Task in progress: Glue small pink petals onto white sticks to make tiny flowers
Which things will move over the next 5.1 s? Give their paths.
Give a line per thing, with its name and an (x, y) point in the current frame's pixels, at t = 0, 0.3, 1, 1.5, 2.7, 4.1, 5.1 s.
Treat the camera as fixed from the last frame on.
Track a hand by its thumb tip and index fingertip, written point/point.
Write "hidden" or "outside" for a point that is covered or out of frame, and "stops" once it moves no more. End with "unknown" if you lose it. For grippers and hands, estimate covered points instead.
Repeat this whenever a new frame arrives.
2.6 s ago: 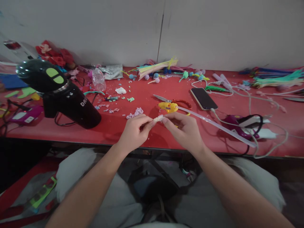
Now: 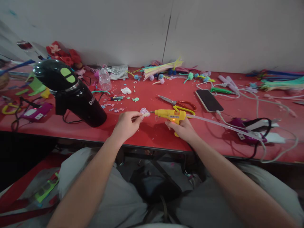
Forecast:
tiny pink flower on a white stick: (146, 114) (139, 109) (135, 106) (134, 108) (165, 116) (162, 116) (160, 119)
yellow hot glue gun: (173, 117) (178, 110) stops
left hand: (142, 117)/(144, 119) (136, 112)/(138, 114) (132, 109)/(134, 111) (130, 111)/(133, 112) (162, 120)/(161, 124) (159, 120)/(158, 126) (151, 120)/(157, 123)
right hand: (165, 122)/(168, 123) (169, 115)/(171, 114) (155, 120)/(154, 123) (141, 119)/(142, 121) (162, 123)/(161, 126) (162, 124)/(163, 128) (166, 121)/(165, 124)

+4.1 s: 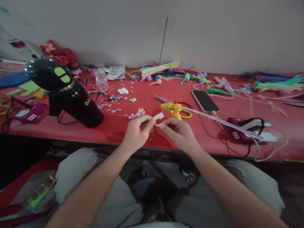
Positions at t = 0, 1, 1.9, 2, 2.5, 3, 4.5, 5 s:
tiny pink flower on a white stick: (159, 117) (157, 120) (157, 116) (157, 114) (163, 117) (162, 118) (158, 114) (147, 106)
left hand: (156, 120)/(155, 126) (148, 120)/(154, 123) (153, 120)/(157, 118) (154, 120)/(157, 118) (163, 124)/(164, 121) (162, 121)/(160, 123) (159, 119)/(156, 118) (149, 109)/(145, 113)
right hand: (159, 125)/(160, 128) (163, 122)/(162, 124) (164, 121)/(165, 122) (162, 121)/(162, 123) (159, 122)/(158, 124) (158, 123)/(161, 128) (171, 118)/(171, 124) (180, 120)/(184, 128)

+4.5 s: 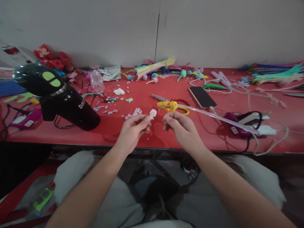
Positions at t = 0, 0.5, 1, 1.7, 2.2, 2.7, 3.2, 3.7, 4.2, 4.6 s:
tiny pink flower on a white stick: (152, 114) (141, 106) (144, 110) (144, 114) (142, 115) (143, 115) (143, 115) (143, 115) (134, 108) (132, 108)
yellow hot glue gun: (169, 106) (169, 106) (171, 109) (169, 106) (169, 119) (168, 121) (168, 121) (169, 119) (173, 108) (172, 108)
left hand: (153, 118)/(151, 118) (143, 109)/(140, 113) (146, 112)/(143, 116) (143, 116)/(143, 120) (140, 116)/(140, 120) (141, 116)/(142, 120) (141, 116)/(141, 121) (140, 116)/(140, 120) (131, 110)/(132, 113) (128, 110)/(129, 112)
right hand: (165, 117)/(166, 123) (177, 118)/(181, 126) (185, 114)/(182, 114) (167, 116)/(170, 115) (159, 123)/(164, 128) (158, 124)/(164, 130) (158, 124)/(164, 130) (159, 122)/(164, 127) (166, 113)/(169, 112) (170, 118)/(179, 115)

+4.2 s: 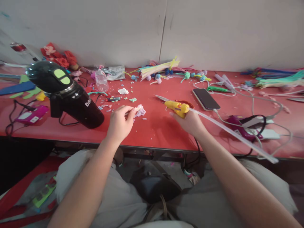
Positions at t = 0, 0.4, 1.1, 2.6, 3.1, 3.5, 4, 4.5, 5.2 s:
tiny pink flower on a white stick: (139, 108) (137, 107) (135, 107) (158, 113) (161, 115) (163, 119) (161, 117) (162, 119) (163, 119)
small pink petal: hidden hidden hidden (159, 122) (160, 122) (162, 120) (166, 119) (165, 119) hidden
left hand: (136, 109)/(137, 112) (134, 109)/(134, 112) (131, 108)/(132, 113) (160, 114)/(157, 122) (162, 116)/(162, 123) (163, 118)/(159, 130) (161, 119)/(157, 127) (161, 121)/(158, 128) (163, 121)/(158, 129)
right hand: (171, 113)/(173, 112) (173, 119)/(183, 116) (145, 113)/(145, 112) (159, 121)/(161, 123) (160, 121)/(160, 126) (159, 122)/(161, 130) (169, 118)/(169, 121) (167, 119)/(168, 122) (168, 120)/(170, 120)

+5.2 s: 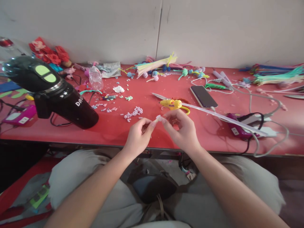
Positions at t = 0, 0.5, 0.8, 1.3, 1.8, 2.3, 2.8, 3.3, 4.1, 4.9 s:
tiny pink flower on a white stick: (158, 118) (158, 118) (158, 118) (158, 118) (160, 119) (161, 121) (160, 118) (161, 117) (160, 118) (137, 114)
yellow hot glue gun: (173, 104) (173, 104) (173, 104) (173, 104) (173, 104) (173, 104) (173, 104) (173, 104) (173, 104) (173, 114)
left hand: (158, 121)/(154, 129) (158, 121)/(154, 130) (158, 121)/(154, 130) (158, 120)/(155, 127) (160, 121)/(158, 123) (162, 123)/(157, 124) (158, 120)/(158, 124) (159, 120)/(158, 125) (158, 120)/(157, 127) (136, 114)/(137, 118)
right hand: (164, 120)/(165, 119) (164, 121)/(161, 122) (164, 120)/(161, 121) (164, 120)/(163, 123) (167, 121)/(165, 122) (168, 123)/(163, 124) (167, 123)/(165, 127) (165, 121)/(165, 126) (171, 117)/(176, 130) (163, 119)/(166, 121)

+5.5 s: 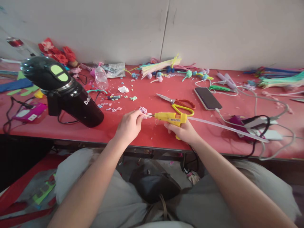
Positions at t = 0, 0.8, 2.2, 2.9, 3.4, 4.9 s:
tiny pink flower on a white stick: (146, 116) (147, 116) (135, 104) (135, 100) (137, 102) (162, 112)
yellow hot glue gun: (173, 120) (173, 119) (175, 107) stops
small pink petal: hidden hidden hidden hidden (139, 114) (162, 121)
left hand: (143, 115)/(144, 118) (143, 115)/(144, 119) (129, 105)/(128, 113) (131, 103)/(129, 110) (132, 104)/(130, 112) (164, 117)/(162, 122)
right hand: (164, 125)/(167, 128) (166, 126)/(167, 127) (173, 117)/(182, 114) (147, 113)/(143, 112) (141, 113)/(141, 115) (163, 122)/(164, 123)

